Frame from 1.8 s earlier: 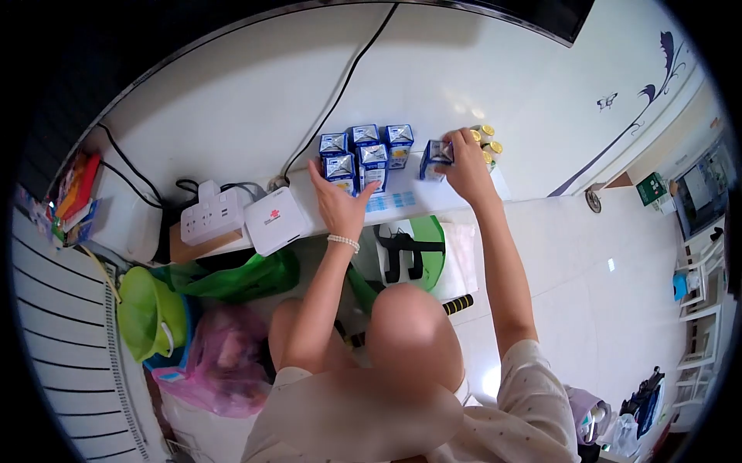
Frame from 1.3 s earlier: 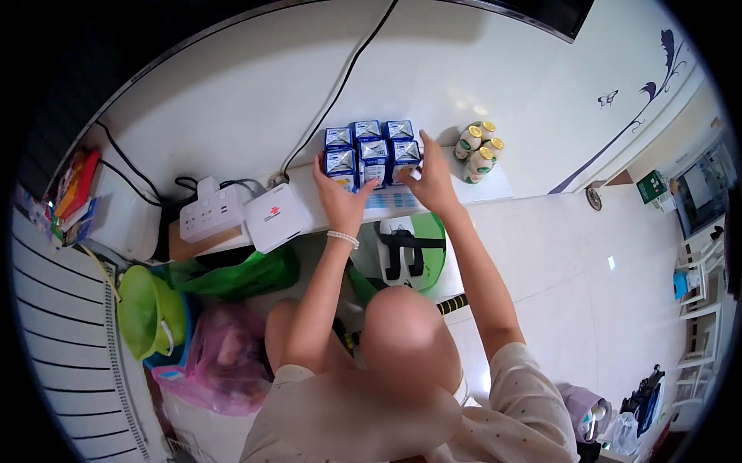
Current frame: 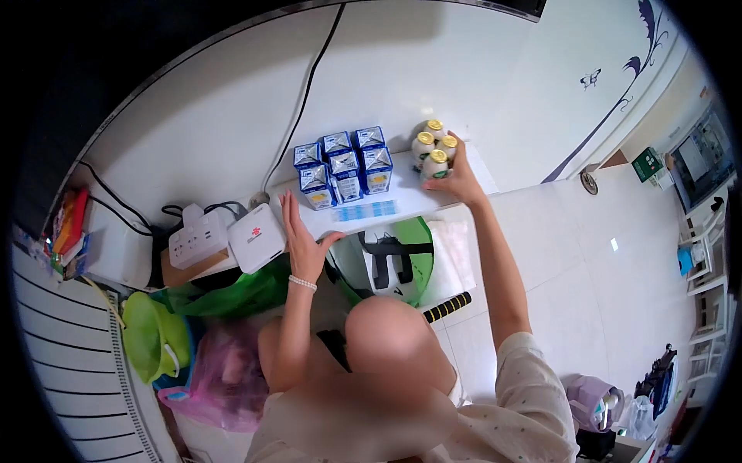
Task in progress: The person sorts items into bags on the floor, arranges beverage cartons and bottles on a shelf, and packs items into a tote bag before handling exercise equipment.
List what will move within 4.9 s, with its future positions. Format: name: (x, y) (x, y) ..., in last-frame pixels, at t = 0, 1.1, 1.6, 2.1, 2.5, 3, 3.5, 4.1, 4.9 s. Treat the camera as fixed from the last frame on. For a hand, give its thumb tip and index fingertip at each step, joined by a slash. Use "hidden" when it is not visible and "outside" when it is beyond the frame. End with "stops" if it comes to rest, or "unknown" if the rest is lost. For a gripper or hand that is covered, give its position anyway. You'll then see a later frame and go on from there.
pack of yellow-capped bottles: (434, 150) (409, 151) stops
strip of blue wrapped straws: (365, 211) (365, 211) (365, 211) (382, 209) (406, 191) (419, 186) stops
left hand: (338, 228)/(289, 192) (324, 202)/(298, 180) (322, 207)/(289, 185) (322, 252)/(320, 241) (329, 261)/(327, 255) (255, 259)/(230, 259) (252, 266)/(227, 262) (275, 318)/(257, 284) (245, 345)/(243, 333)
right hand: (421, 184)/(446, 130) (399, 177)/(425, 139) (426, 174)/(437, 160) (393, 225)/(388, 210) (420, 206)/(418, 190) (378, 230)/(369, 218) (357, 241)/(349, 236) (269, 264)/(236, 280) (279, 334)/(280, 345)

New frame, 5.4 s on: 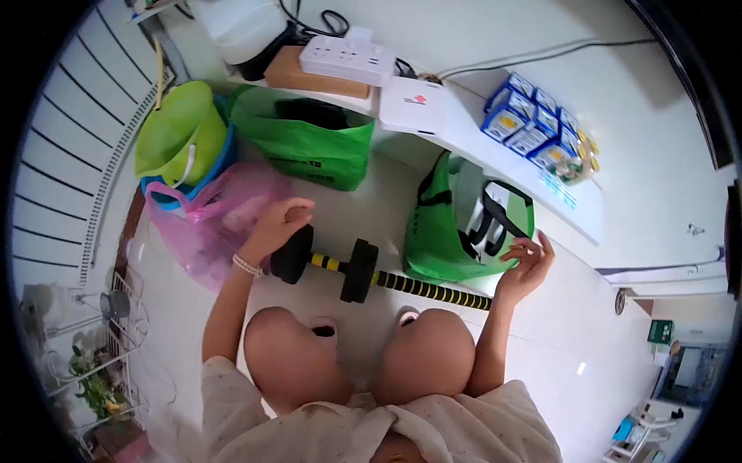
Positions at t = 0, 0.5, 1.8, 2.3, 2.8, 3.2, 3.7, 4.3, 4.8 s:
green tote bag with black straps: (470, 222) (476, 231) (429, 190) (427, 190) (433, 191) stops
left hand: (312, 215)/(314, 205) (454, 209)/(432, 219) (381, 128)/(367, 133) (374, 137)/(367, 143) (398, 165)/(374, 165) (451, 210)/(444, 206) (414, 222)/(413, 209) (418, 187)/(416, 180) (422, 279)/(430, 276)
right hand: (531, 244)/(534, 233) (513, 252)/(506, 258) (427, 225)/(451, 217) (429, 239)/(448, 237) (412, 233)/(464, 220) (421, 225)/(466, 219) (418, 231)/(456, 215) (425, 235)/(463, 230) (497, 264)/(515, 276)

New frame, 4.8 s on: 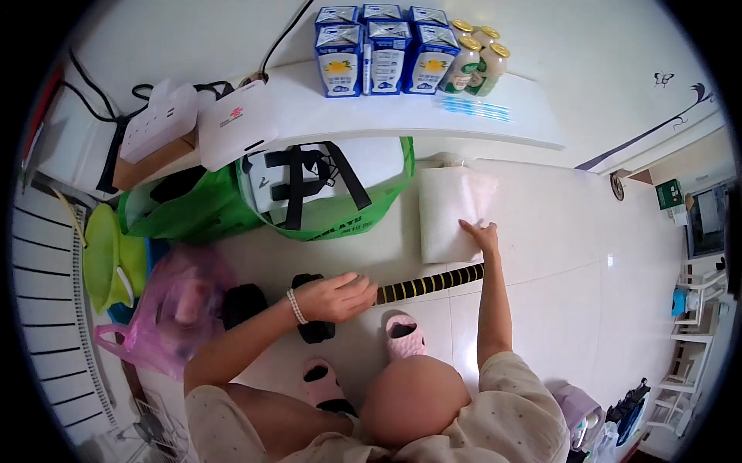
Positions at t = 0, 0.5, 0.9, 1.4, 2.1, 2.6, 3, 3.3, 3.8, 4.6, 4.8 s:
green tote bag with black straps: (326, 188) (326, 188) (326, 188) (326, 188) (326, 188) (326, 188) (326, 188) (326, 187) (316, 225) (320, 186) (322, 184)
folded pale pink cloth: (457, 213) (455, 213) (470, 205) (451, 222) (456, 248) (450, 272) (454, 268) (527, 208) (286, 182) (301, 200) (301, 201)
left hand: (359, 296)/(365, 289) (388, 282)/(388, 274) (434, 239)/(409, 237) (415, 249)/(410, 243) (406, 248)/(411, 250) (430, 273)/(432, 241) (376, 244)/(360, 206) (327, 214)/(290, 182) (350, 319)/(356, 299) (261, 224)/(252, 224) (271, 226)/(260, 223)
right hand: (460, 221)/(488, 222) (465, 223)/(475, 228) (483, 229)/(486, 231) (494, 240)/(517, 232) (508, 262)/(500, 246) (473, 292)/(489, 221) (465, 285)/(463, 262) (507, 226)/(518, 203) (333, 182)/(323, 159) (334, 196)/(331, 192) (326, 200)/(325, 193)

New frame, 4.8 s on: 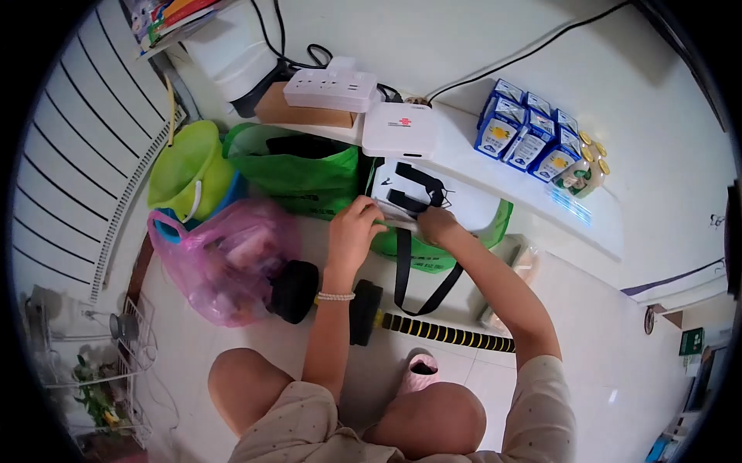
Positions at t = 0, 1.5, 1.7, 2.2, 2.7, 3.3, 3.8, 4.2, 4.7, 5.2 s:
folded pale pink cloth: (401, 220) (418, 234) (418, 234) (418, 234) (418, 234) (418, 234) hidden hidden hidden hidden
clear packet with beige contents: (514, 281) (517, 245) stops
black and yellow dumbbell bar: (395, 323) (395, 323) (395, 323) (394, 324) (393, 321) (405, 283) stops
left hand: (383, 225)/(376, 218) (374, 243)/(360, 223) (360, 240)/(346, 224) (341, 276)/(322, 262) (332, 300)/(320, 283) (335, 243)/(335, 243) (336, 246)/(337, 246) (337, 246)/(339, 246) (334, 242)/(336, 244) (353, 272)/(339, 261)
right hand: (425, 229)/(425, 223) (491, 233)/(526, 252) (492, 233)/(527, 250) (438, 330)/(446, 315) (397, 329)/(406, 314) (409, 290)/(416, 274) (409, 286)/(417, 268) (408, 290)/(415, 268) (412, 292)/(417, 270) (416, 308)/(429, 288)

